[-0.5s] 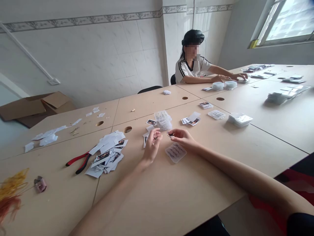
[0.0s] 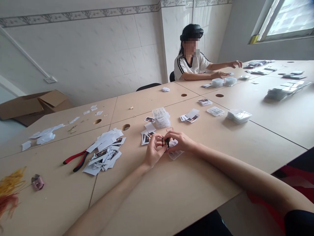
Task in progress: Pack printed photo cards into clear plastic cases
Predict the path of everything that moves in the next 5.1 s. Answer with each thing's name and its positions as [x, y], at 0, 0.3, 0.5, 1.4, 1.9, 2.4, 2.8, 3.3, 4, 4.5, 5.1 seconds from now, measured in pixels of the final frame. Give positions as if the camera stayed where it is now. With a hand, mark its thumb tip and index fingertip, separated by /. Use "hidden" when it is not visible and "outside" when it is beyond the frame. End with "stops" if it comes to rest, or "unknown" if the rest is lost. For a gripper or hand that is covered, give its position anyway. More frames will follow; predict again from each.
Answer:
dark printed photo sticker card: [167, 141] [167, 143] [165, 142] [166, 135] [166, 139] [168, 137] [175, 129] [178, 125] [172, 133] [169, 138] [166, 140]
clear plastic case: [175, 152] [175, 152] [175, 152] [175, 152] [175, 152] [175, 152] [175, 152] [170, 143] [167, 142] stops
left hand: [168, 145]/[163, 139] [167, 145]/[163, 142] [167, 146]/[166, 140] [165, 141]/[160, 137] [163, 141]/[158, 136] [165, 143]/[160, 137] [172, 151]/[164, 135] [171, 152]/[165, 138] [170, 151]/[165, 134] stops
right hand: [167, 153]/[163, 142] [168, 154]/[163, 141] [167, 145]/[164, 140] [169, 138]/[167, 130] [170, 140]/[171, 140] [169, 139]/[169, 136] [170, 132]/[176, 130] [177, 123]/[180, 125] [170, 135]/[172, 134] [167, 139]/[169, 138] [167, 138]/[170, 140]

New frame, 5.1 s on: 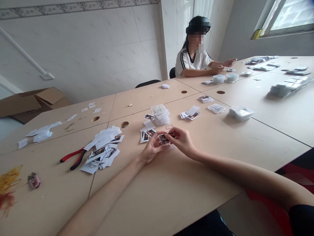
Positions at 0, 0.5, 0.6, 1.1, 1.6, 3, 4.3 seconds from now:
left hand: [169, 147]/[166, 134] [165, 140]/[167, 134] [164, 138]/[167, 134] [163, 138]/[167, 134] [161, 135]/[167, 133] [163, 136]/[167, 133] [164, 138]/[167, 133]

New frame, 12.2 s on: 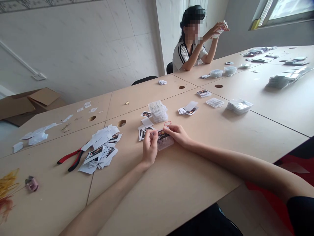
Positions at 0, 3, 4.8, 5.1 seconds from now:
left hand: [158, 132]/[159, 132] [155, 131]/[156, 133] [153, 133]/[155, 135] [151, 133]/[154, 136]

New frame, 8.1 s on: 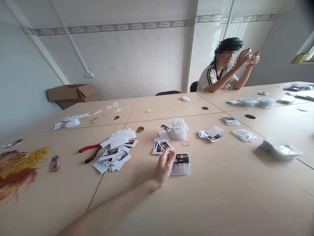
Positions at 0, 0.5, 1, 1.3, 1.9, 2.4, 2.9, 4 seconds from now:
left hand: [176, 153]/[176, 157] [176, 154]/[177, 158] [175, 153]/[176, 156] [175, 152]/[177, 154] [174, 152]/[175, 155] [173, 151]/[175, 155] [183, 162]/[179, 153] [184, 164]/[176, 161]

